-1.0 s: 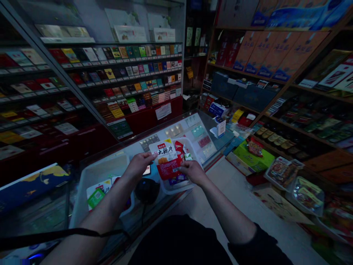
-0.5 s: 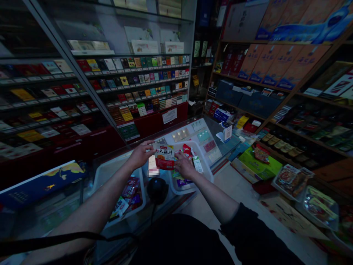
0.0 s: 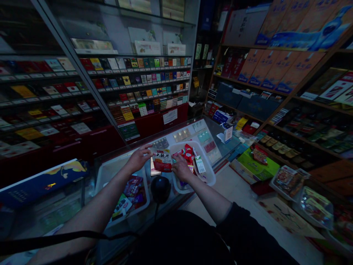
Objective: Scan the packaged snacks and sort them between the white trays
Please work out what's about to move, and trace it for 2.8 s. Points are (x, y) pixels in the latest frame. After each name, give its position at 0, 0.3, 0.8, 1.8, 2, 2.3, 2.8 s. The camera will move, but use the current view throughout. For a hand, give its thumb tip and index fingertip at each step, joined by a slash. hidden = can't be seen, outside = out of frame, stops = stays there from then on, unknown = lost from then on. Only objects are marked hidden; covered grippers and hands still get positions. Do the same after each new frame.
red and white snack packet: (163, 161) (161, 162) (154, 161) (112, 191) (114, 195) (115, 198) (123, 186)
left hand: (155, 154)/(151, 159) (153, 154)/(150, 159) (145, 154)/(144, 160) (106, 179)/(105, 185) (109, 179)/(108, 182) (128, 171)/(127, 171) (170, 170)/(169, 171)
right hand: (172, 169)/(170, 170) (171, 170)/(170, 171) (166, 169)/(164, 170) (123, 198)/(125, 200) (123, 198)/(124, 200) (132, 191)/(133, 195) (176, 171)/(176, 171)

